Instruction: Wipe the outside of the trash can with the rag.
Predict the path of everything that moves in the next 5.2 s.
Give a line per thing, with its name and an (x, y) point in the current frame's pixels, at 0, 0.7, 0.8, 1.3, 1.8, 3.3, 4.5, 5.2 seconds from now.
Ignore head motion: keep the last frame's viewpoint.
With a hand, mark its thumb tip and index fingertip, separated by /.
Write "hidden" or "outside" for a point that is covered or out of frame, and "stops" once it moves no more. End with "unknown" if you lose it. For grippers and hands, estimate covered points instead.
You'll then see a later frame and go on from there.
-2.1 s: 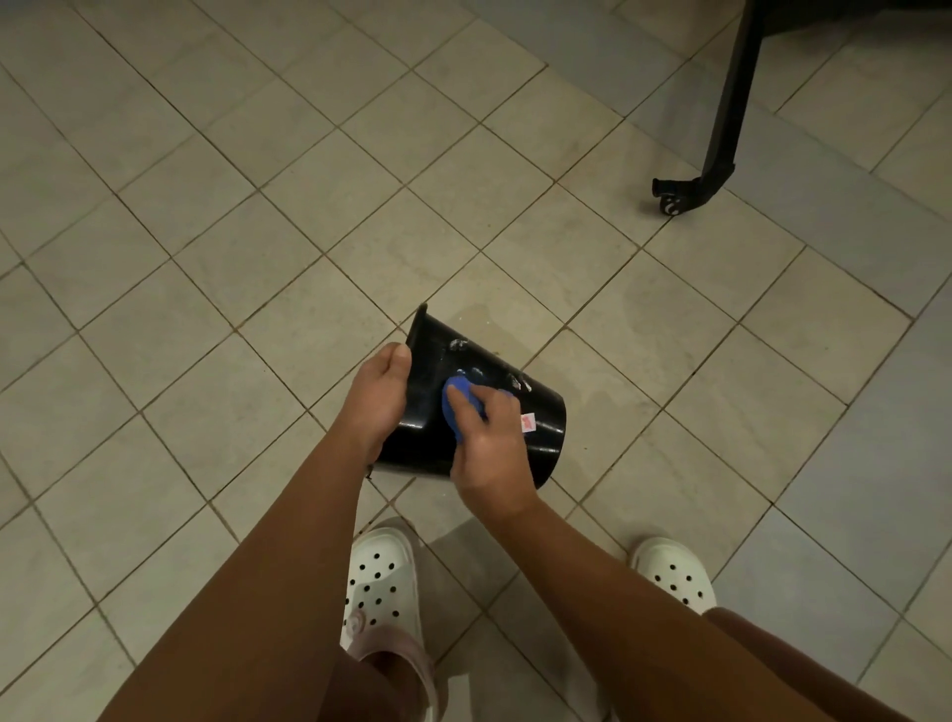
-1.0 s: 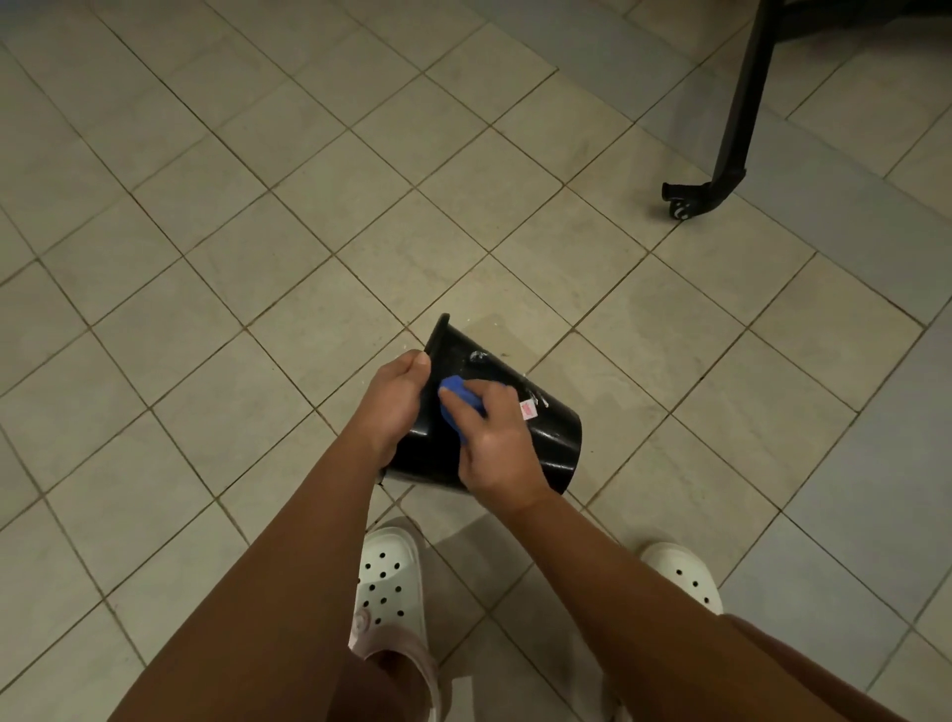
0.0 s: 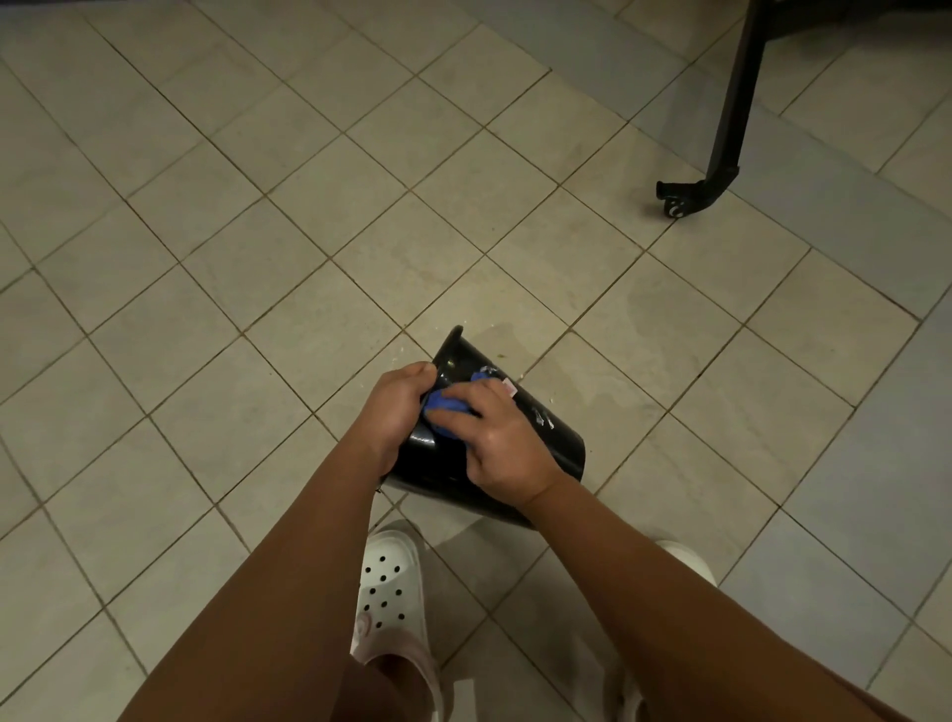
black plastic trash can: (488, 432) (487, 436) (486, 436) (480, 436) (482, 421) (475, 427) (463, 440) (464, 428)
blue rag: (445, 408) (461, 395) (471, 381) (446, 413) (448, 402) (439, 390) (484, 402) (533, 400)
left hand: (432, 371)/(453, 388) (436, 373)/(452, 388) (438, 372)/(456, 386) (415, 327)/(455, 382) (409, 339)/(457, 373) (394, 343)/(438, 372) (389, 352)/(414, 380) (391, 338)/(409, 363)
right hand: (462, 428)/(432, 407) (475, 413)/(448, 384) (486, 406)/(467, 365) (448, 452)/(422, 435) (452, 433)/(435, 400) (452, 429)/(439, 372) (488, 425)/(484, 381) (539, 414)/(547, 373)

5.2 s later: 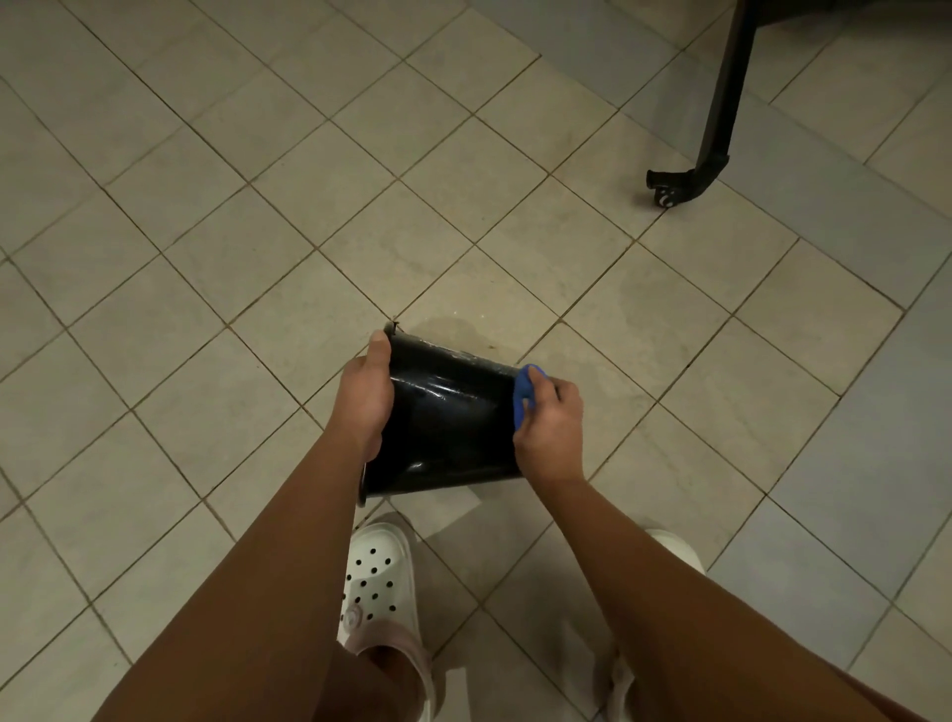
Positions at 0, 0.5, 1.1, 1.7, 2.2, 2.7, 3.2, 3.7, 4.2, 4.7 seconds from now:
black plastic trash can: (454, 420) (453, 417) (455, 414) (455, 411) (455, 400) stops
blue rag: (524, 392) (535, 397) (544, 404) (543, 416) (527, 404) (520, 401) (511, 410) (510, 406) (492, 408) (482, 403)
right hand: (530, 405)/(538, 364) (536, 413)/(550, 368) (557, 396)/(565, 362) (547, 426)/(552, 388) (532, 434)/(535, 387) (527, 428)/(524, 390) (512, 441)/(516, 400) (509, 438)/(515, 398) (497, 442)/(497, 398) (487, 431)/(485, 393)

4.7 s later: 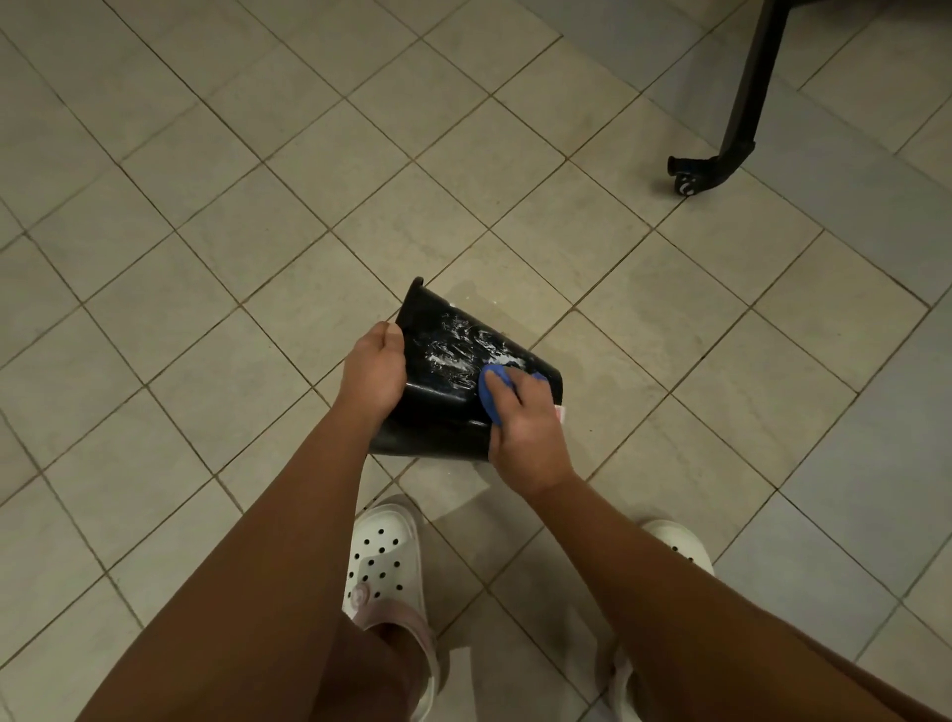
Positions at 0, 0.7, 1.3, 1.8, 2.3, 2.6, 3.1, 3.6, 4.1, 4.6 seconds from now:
blue rag: (494, 387) (508, 379) (489, 402) (469, 400) (456, 386) (467, 375) (459, 385) (438, 380) (414, 372) (426, 342)
left hand: (390, 322)/(408, 343) (389, 324)/(408, 346) (392, 326)/(410, 350) (393, 329)/(413, 345) (393, 329)/(411, 347) (394, 330)/(412, 348) (398, 332)/(421, 347) (397, 332)/(418, 353) (395, 328)/(423, 349) (388, 301)/(433, 340)
right hand: (498, 415)/(497, 377) (507, 406)/(513, 363) (498, 428)/(490, 391) (480, 421)/(473, 386) (467, 425)/(458, 373) (468, 405)/(473, 351) (459, 419)/(463, 365) (446, 419)/(439, 365) (429, 405)/(411, 356) (431, 378)/(428, 325)

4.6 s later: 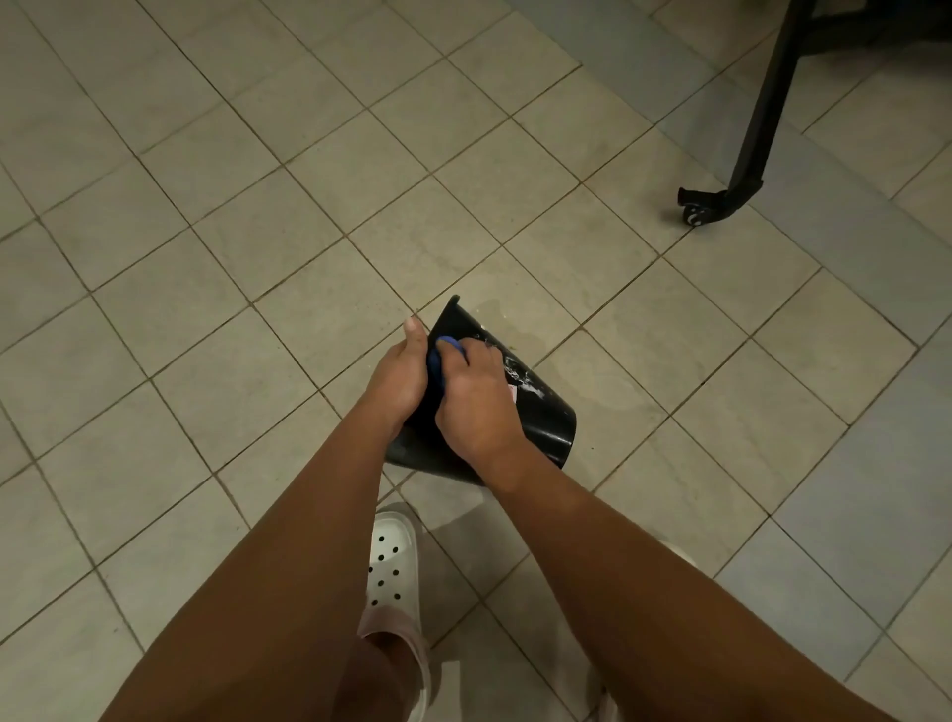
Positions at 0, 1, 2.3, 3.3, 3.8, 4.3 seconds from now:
black plastic trash can: (480, 405) (486, 406) (491, 425) (491, 419) stops
blue rag: (443, 354) (486, 371) (464, 385) (497, 385) (503, 387) (519, 400)
left hand: (409, 313)/(448, 353) (430, 342)/(454, 360) stops
right hand: (447, 390)/(446, 338) (483, 406)/(490, 348) (442, 427)/(444, 361) (491, 418)/(508, 357) (495, 418)/(513, 362) (499, 421)/(518, 380)

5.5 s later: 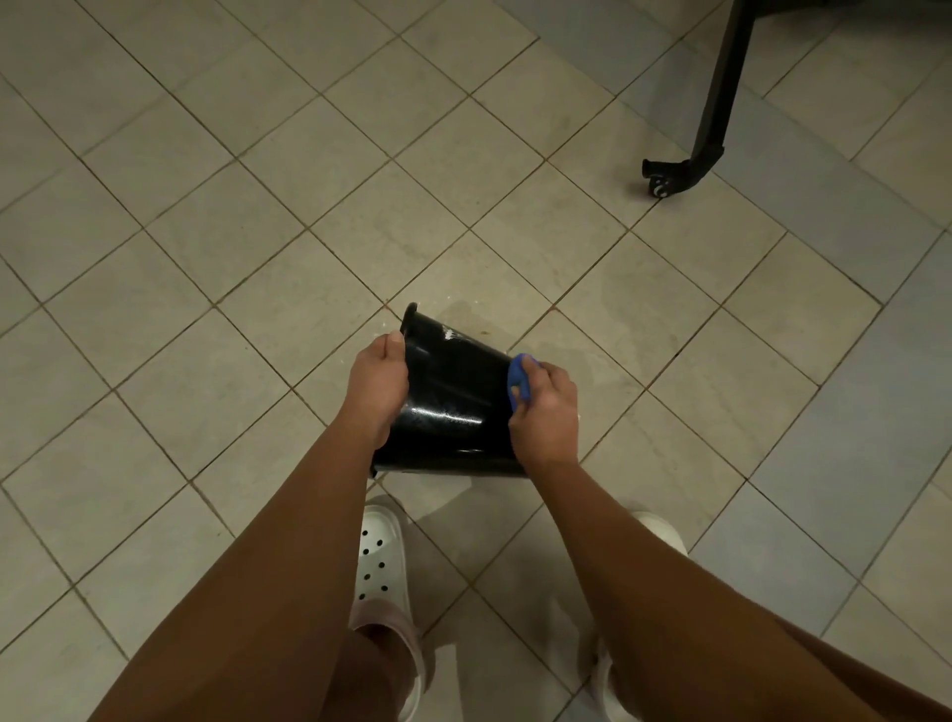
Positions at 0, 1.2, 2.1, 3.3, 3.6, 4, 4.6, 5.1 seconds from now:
blue rag: (518, 380) (531, 382) (561, 394) (538, 387) (490, 386) (507, 389) (477, 380) (458, 372)
left hand: (394, 333)/(417, 353) (397, 333)/(420, 355) (396, 306)/(440, 340) (397, 315)/(415, 338) (403, 314)/(425, 335) (409, 316)/(429, 334) (409, 316)/(435, 337) (410, 318)/(437, 339)
right hand: (520, 397)/(529, 356) (535, 399)/(543, 359) (569, 379)/(584, 359) (536, 403)/(545, 366) (493, 404)/(495, 371) (506, 402)/(514, 373) (480, 393)/(480, 361) (458, 385)/(459, 351)

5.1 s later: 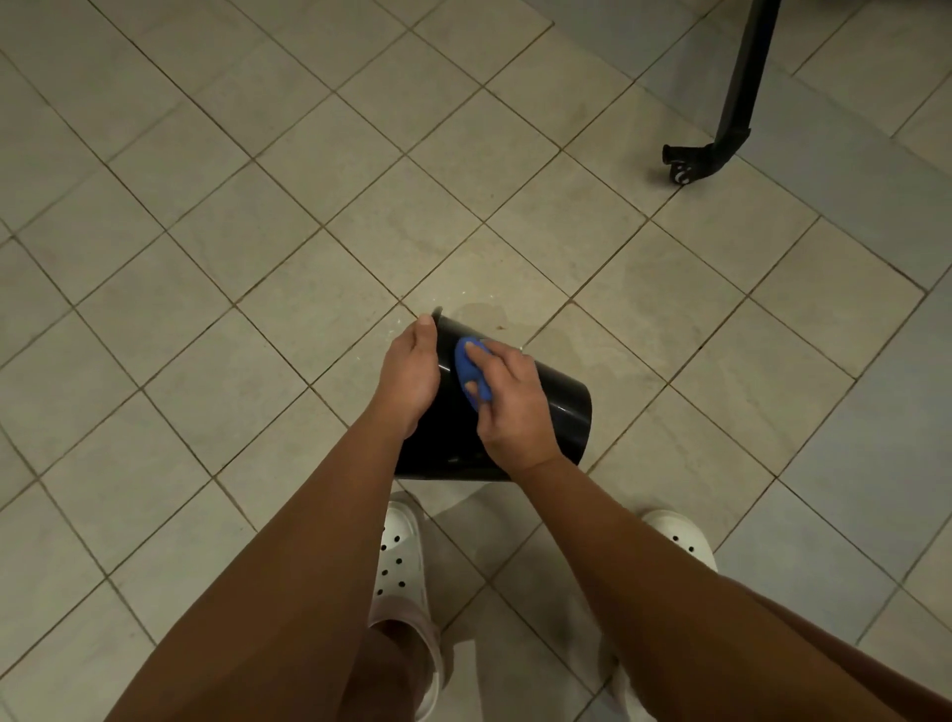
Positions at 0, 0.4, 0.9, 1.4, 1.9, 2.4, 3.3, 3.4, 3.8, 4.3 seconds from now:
black plastic trash can: (491, 408) (487, 405) (488, 403) (486, 401) (490, 400) (494, 384) (480, 383) (480, 384) (478, 363) (484, 346)
blue rag: (472, 368) (473, 373) (451, 347) (466, 341) (486, 339) (511, 325) (532, 342) (505, 344) (567, 329) (591, 365)
left hand: (422, 314)/(451, 335) (417, 318)/(453, 338) (416, 320)/(452, 332) (418, 318)/(452, 332) (427, 314)/(460, 335) (439, 290)/(470, 318) (425, 279)/(453, 304) (426, 280)/(453, 307) (408, 271)/(438, 291) (410, 286)/(446, 314)
right hand: (472, 381)/(472, 347) (479, 397)/(473, 350) (458, 371)/(455, 322) (477, 355)/(473, 312) (492, 353)/(495, 317) (521, 332)/(518, 304) (532, 347)/(539, 319) (505, 358)/(519, 319) (564, 341)/(572, 313) (602, 353)/(611, 323)

